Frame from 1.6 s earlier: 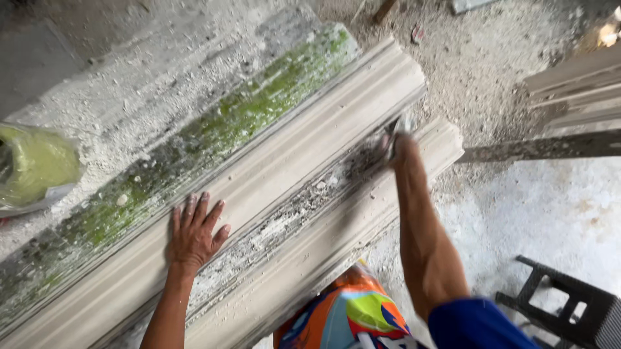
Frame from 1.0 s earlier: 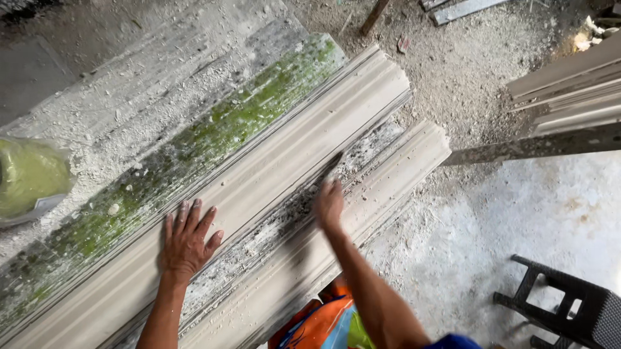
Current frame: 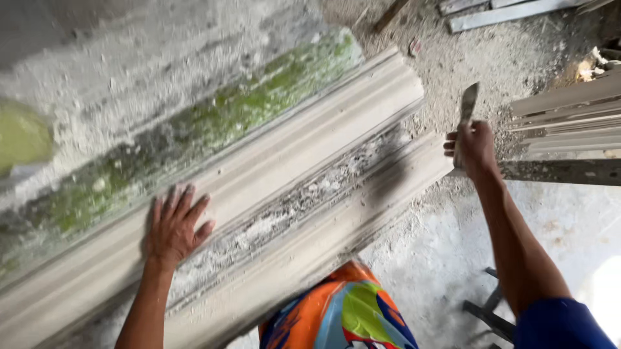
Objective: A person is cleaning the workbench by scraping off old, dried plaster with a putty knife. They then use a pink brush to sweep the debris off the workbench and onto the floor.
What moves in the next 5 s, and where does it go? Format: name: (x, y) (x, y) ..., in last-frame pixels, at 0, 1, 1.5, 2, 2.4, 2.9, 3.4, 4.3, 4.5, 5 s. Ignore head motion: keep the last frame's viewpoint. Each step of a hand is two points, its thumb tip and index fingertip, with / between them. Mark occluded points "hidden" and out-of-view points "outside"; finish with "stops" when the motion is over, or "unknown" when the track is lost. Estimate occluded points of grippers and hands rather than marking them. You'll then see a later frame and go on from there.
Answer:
metal putty knife: (465, 118) (479, 130) (441, 132) (467, 146) (369, 174) (485, 102) (340, 185) (222, 271) (127, 335) outside
left hand: (215, 231)/(211, 204) (212, 232)/(206, 202) (213, 232)/(207, 202) (225, 301)/(195, 304) (237, 315)/(228, 345) (236, 316)/(228, 347) (227, 320)/outside (243, 302)/(222, 346) (238, 318)/outside (239, 323)/(217, 345)
right hand: (459, 131)/(464, 130) (477, 135)/(456, 117) (439, 151)/(445, 141) (467, 156)/(454, 145) (392, 177)/(383, 168) (498, 118)/(494, 112) (355, 185)/(345, 185) (240, 270)/(230, 269) (146, 331)/(143, 321) outside/(112, 344)

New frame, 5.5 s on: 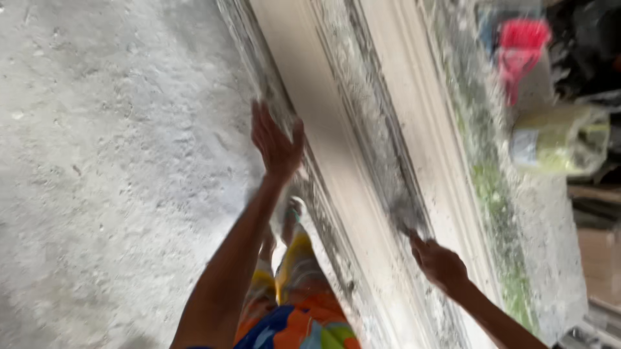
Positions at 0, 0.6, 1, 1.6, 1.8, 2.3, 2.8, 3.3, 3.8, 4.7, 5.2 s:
metal putty knife: (412, 236) (377, 100) outside outside outside outside outside outside outside outside outside
left hand: (309, 131)/(269, 109) (284, 40)/(235, 14) outside outside outside outside outside outside outside outside outside
right hand: (415, 247)/(412, 228) (375, 117)/(370, 95) outside outside outside outside outside outside outside outside outside

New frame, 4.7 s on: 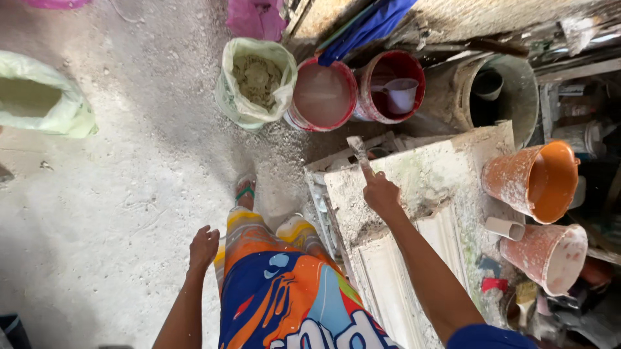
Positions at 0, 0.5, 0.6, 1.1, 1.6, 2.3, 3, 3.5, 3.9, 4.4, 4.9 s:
metal putty knife: (364, 163) (419, 165) (409, 165) (361, 186) (358, 309) (370, 297) (375, 306) (365, 290) (365, 321) (379, 322) outside
left hand: (220, 229)/(211, 226) (206, 212)/(198, 210) (209, 213)/(199, 211) (216, 222)/(206, 220) (309, 204)/(307, 197) (351, 259)/(360, 251) (350, 264)/(358, 255) (361, 260)/(349, 262) (400, 286)/(418, 281) (387, 299)/(408, 306) (380, 297)/(399, 301)
right hand: (374, 196)/(368, 173) (430, 197)/(423, 181) (418, 187)/(410, 174) (366, 199)/(361, 213) (358, 326)/(355, 319) (361, 319)/(356, 313) (369, 329)/(363, 320) (361, 307)/(353, 303) (356, 325)/(360, 324) (380, 320)/(372, 315) outside

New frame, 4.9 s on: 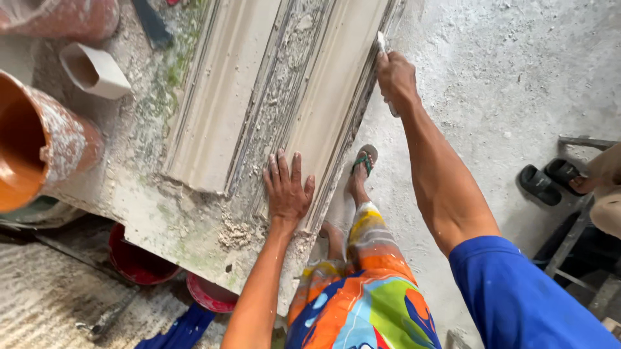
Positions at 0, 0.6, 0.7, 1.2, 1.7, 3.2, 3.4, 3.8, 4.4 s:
metal putty knife: (386, 68) outside outside outside outside outside outside outside outside
left hand: (313, 182)/(298, 158) (346, 82)/(327, 55) (361, 43)/(343, 13) (367, 28)/outside (366, 35)/(351, 5) outside outside outside outside
right hand: (380, 67)/(376, 80) outside outside/(404, 0) outside outside outside outside outside outside

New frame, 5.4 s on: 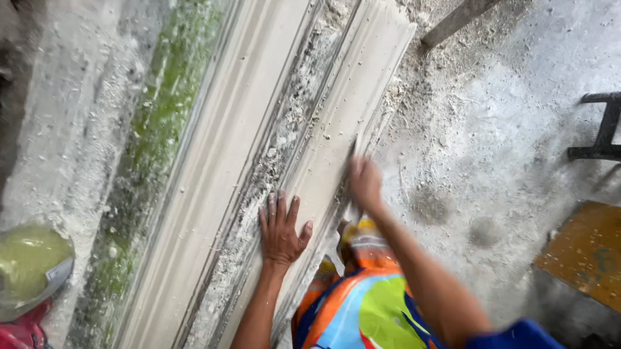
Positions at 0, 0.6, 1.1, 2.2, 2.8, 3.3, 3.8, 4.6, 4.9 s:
metal putty knife: (357, 170) (437, 51) (333, 216) (415, 54) (393, 106) (380, 176) (346, 179) (374, 171) (384, 164)
right hand: (353, 162)/(355, 174) (435, 30)/(426, 49) (332, 207)/(335, 206) (414, 49)/(408, 65) (405, 89)/(393, 98) (385, 166)/(376, 172) (350, 162)/(342, 174) (394, 179)/(382, 170) (397, 174)/(395, 168)

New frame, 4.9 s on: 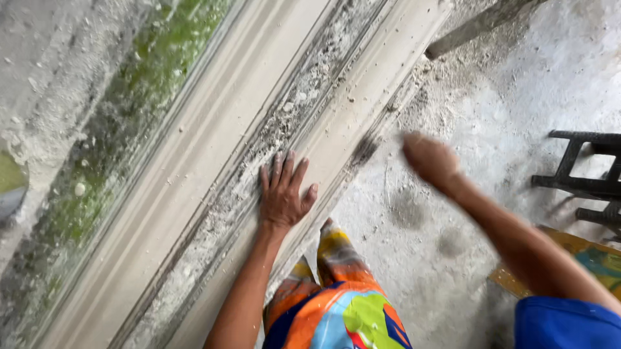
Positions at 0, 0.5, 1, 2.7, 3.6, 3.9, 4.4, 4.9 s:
metal putty knife: (403, 142) (477, 89) (552, 24) (410, 148) (486, 104) (373, 88) outside (361, 62)
left hand: (316, 194)/(308, 166) (317, 194)/(310, 168) (315, 194)/(309, 168) (384, 277)/(366, 272) (305, 212)/(291, 215) (284, 192)/(262, 210) (281, 196)/(259, 212) (283, 197)/(262, 215)
right hand: (413, 154)/(413, 147) (472, 102)/(467, 111) (526, 28)/(532, 42) (432, 154)/(423, 153) (487, 113)/(476, 98) (393, 94)/(375, 86) outside (386, 54)/(383, 55)

